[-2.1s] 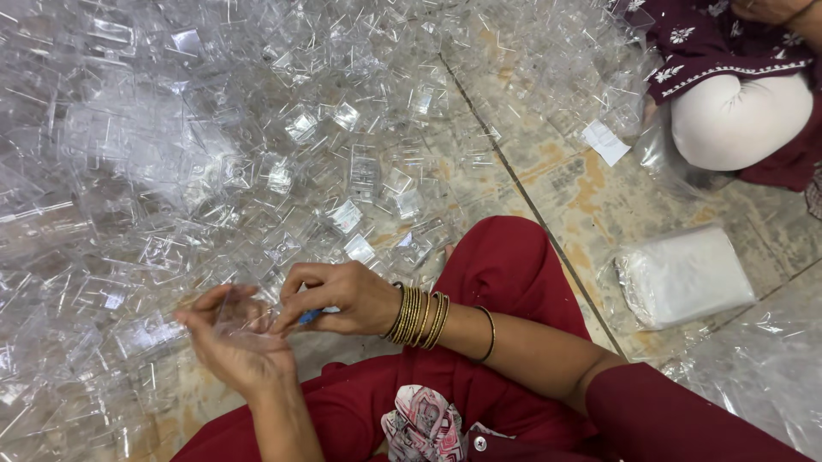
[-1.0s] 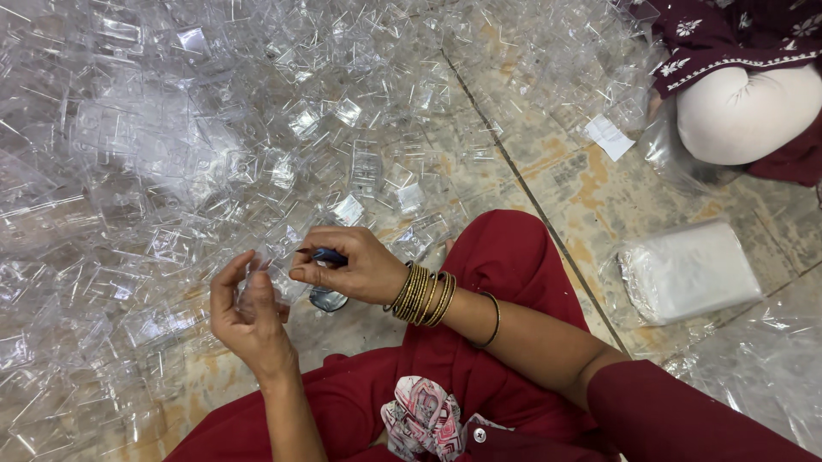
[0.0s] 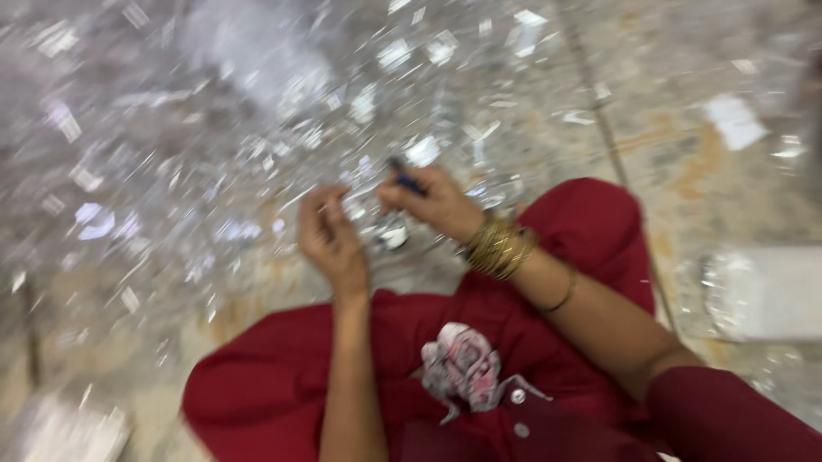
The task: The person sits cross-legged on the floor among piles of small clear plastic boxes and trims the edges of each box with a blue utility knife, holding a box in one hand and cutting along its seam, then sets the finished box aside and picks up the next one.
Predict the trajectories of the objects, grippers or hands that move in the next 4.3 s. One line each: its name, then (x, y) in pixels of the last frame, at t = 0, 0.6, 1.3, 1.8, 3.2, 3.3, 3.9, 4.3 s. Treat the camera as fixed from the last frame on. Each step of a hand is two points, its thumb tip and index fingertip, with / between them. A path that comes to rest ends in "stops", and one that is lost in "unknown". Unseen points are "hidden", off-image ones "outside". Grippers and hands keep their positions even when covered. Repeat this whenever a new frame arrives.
blue utility knife: (410, 182) (387, 193) (400, 224) (407, 225) (391, 202) (388, 204) (386, 203) (403, 183)
small clear plastic box: (360, 209) (348, 216) (345, 222) (349, 221) (327, 229) (319, 230) (322, 229) (336, 200)
left hand: (330, 199)/(343, 193) (299, 203)/(320, 204) (301, 205)/(316, 211) (305, 208)/(322, 214) (292, 205)/(308, 208) (283, 207)/(300, 211) (282, 207)/(302, 209) (327, 214)/(310, 180)
right hand: (384, 194)/(380, 200) (374, 217)/(372, 190) (368, 252)/(393, 225) (372, 257)/(395, 229) (354, 213)/(352, 200) (352, 216)/(357, 205) (354, 214)/(356, 204) (367, 194)/(370, 192)

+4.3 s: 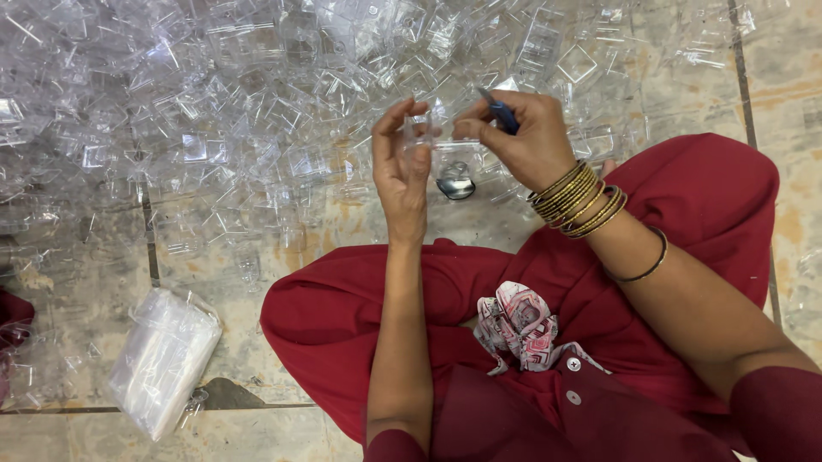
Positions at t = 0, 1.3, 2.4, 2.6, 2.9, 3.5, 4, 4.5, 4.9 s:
blue utility knife: (505, 117) (458, 196) (449, 184) (447, 186) (447, 198) (447, 204) (454, 183) (449, 159) (460, 170)
small clear plastic box: (432, 132) (389, 167) (400, 176) (399, 178) (397, 179) (396, 181) (395, 184) (386, 168) (422, 146)
left hand: (423, 146)/(407, 109) (342, 173)/(387, 150) (379, 162)/(392, 170) (375, 163)/(390, 172) (373, 170)/(390, 176) (372, 172)/(386, 184) (367, 170)/(394, 169) (346, 162)/(381, 146) (398, 149)/(401, 121)
right hand: (463, 128)/(466, 126) (425, 208)/(410, 176) (415, 222)/(460, 196) (414, 224)/(461, 197) (413, 225)/(456, 208) (412, 225)/(464, 214) (411, 191)/(440, 198) (412, 184)/(430, 166) (434, 132)/(423, 139)

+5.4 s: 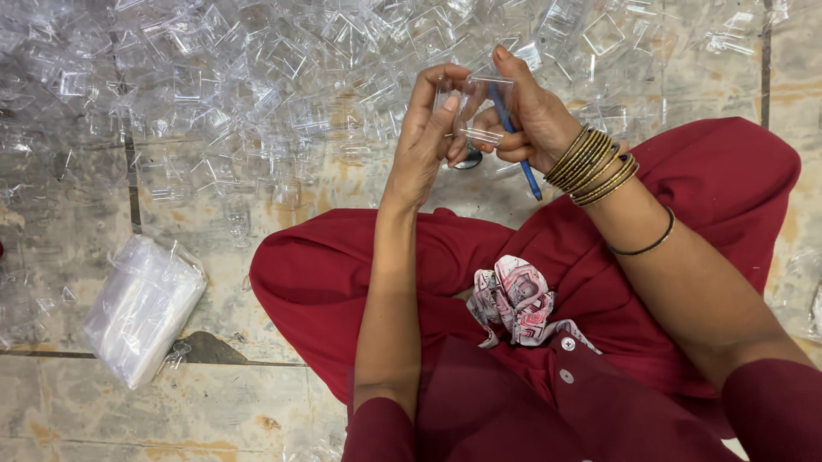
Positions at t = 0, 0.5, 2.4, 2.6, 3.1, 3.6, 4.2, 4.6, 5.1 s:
blue utility knife: (512, 137) (508, 111) hidden (518, 130) (532, 123) (523, 98) (490, 108) (514, 83) (515, 109)
small clear plastic box: (474, 107) (457, 103) (264, 411) (278, 400) hidden hidden hidden hidden hidden
small clear plastic box: hidden hidden hidden hidden hidden (455, 105) (439, 132) (457, 106) (444, 115)
left hand: (452, 100)/(459, 72) (463, 113)/(452, 71) (278, 389)/(235, 412) (289, 375)/(239, 414) (339, 263)/(321, 270) (396, 137)/(392, 98) (401, 118)/(436, 113) (413, 124)/(434, 112) (413, 126)/(420, 127)
right hand: (507, 51)/(474, 115) (485, 81)/(474, 66) unknown

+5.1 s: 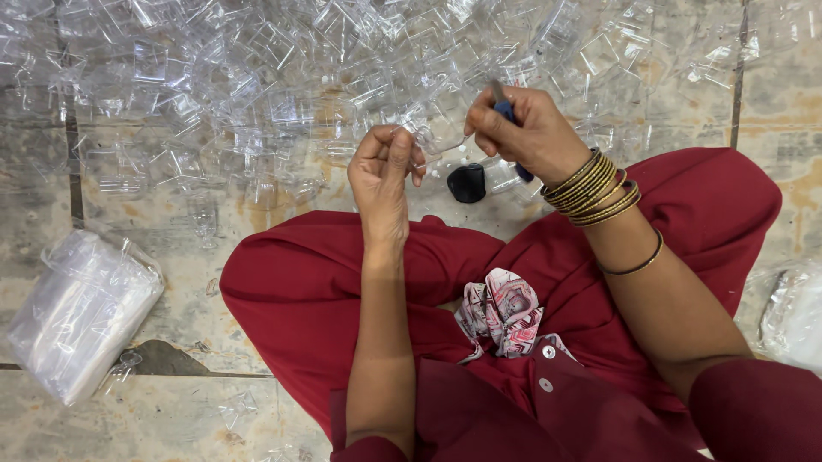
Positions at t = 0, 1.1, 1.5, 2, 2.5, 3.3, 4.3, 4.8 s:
blue utility knife: (511, 127) (506, 125) (485, 129) (472, 141) (493, 163) (485, 168) (457, 175) (462, 156)
small clear plastic box: (437, 126) (437, 151) (408, 164) (414, 176) (407, 175) (401, 175) (387, 175) (401, 162)
left hand: (403, 135)/(409, 137) (390, 134)/(414, 116) (366, 133)/(405, 127) (380, 137)/(413, 143) (383, 148)/(405, 148) (371, 147)/(395, 148) (331, 155)/(369, 139) (332, 155)/(371, 136)
right hand: (474, 113)/(473, 134) (458, 126)/(463, 128) (472, 137)/(455, 120) (445, 212)/(459, 139) (438, 204)/(469, 149) (428, 210)/(463, 172) (423, 190)/(422, 158) (426, 201)/(420, 122)

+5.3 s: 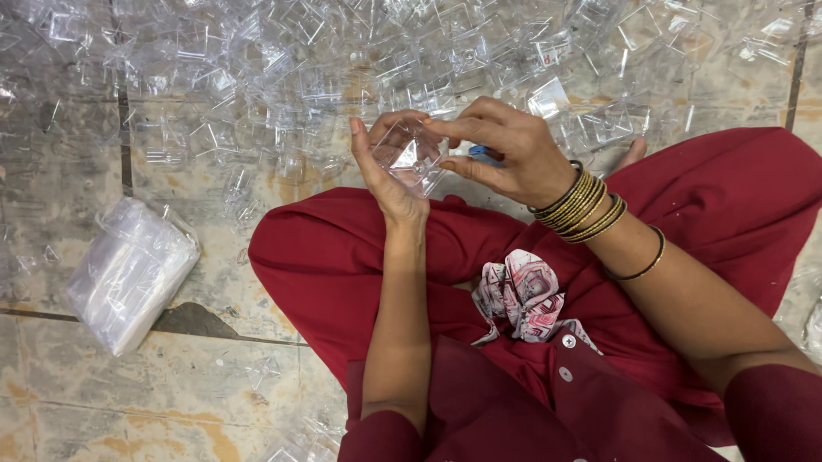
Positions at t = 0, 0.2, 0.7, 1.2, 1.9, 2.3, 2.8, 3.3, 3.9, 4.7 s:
blue utility knife: (483, 151) (492, 152) (492, 134) (518, 148) (491, 129) (474, 136) (473, 138) (474, 139) (488, 134) (489, 122)
small clear plastic box: (410, 154) (412, 156) (437, 174) (431, 167) (413, 152) (411, 155) (427, 162) (426, 163) (430, 145) (433, 159)
left hand: (350, 126)/(414, 123) (353, 123)/(420, 124) (387, 111)/(445, 124) (378, 110)/(434, 124) (346, 125)/(409, 120) (346, 136)/(400, 122) (367, 150)/(406, 128) (366, 154)/(405, 131) (423, 148)/(404, 111) (395, 169)/(389, 114)
right hand: (446, 169)/(432, 123) (448, 169)/(436, 128) (467, 214)/(475, 136) (461, 199)/(496, 162) (456, 175)/(463, 138) (451, 147)/(451, 138) (443, 200)/(473, 145) (443, 201)/(478, 148) (460, 146)/(486, 140) (472, 127)/(479, 138)

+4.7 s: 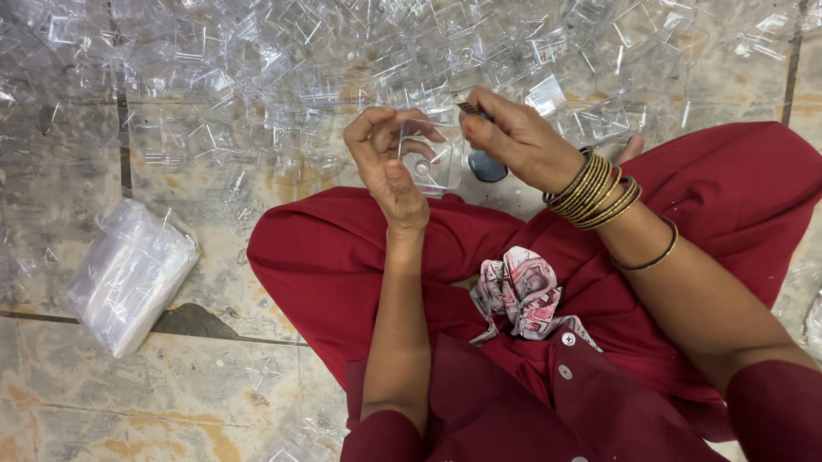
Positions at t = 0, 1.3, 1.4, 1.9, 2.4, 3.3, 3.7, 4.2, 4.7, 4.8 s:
blue utility knife: (485, 119) (506, 153) (504, 153) (508, 153) (489, 142) (495, 110) (510, 132) (499, 157) (505, 145) (499, 157)
left hand: (392, 166)/(386, 112) (401, 161)/(368, 124) (400, 161)/(367, 124) (396, 160)/(362, 123) (384, 107)/(422, 97) (376, 130)/(415, 96) (407, 147)/(424, 106) (410, 155)/(416, 112) (409, 159)/(421, 121) (404, 160)/(417, 122)
right hand: (468, 124)/(476, 135) (441, 195)/(487, 164) (440, 193)/(484, 166) (439, 183)/(480, 169) (456, 167)/(451, 156) (484, 119)/(460, 99) (467, 212)/(485, 141) (444, 199)/(474, 169) (443, 207)/(479, 162) (439, 208)/(477, 171)

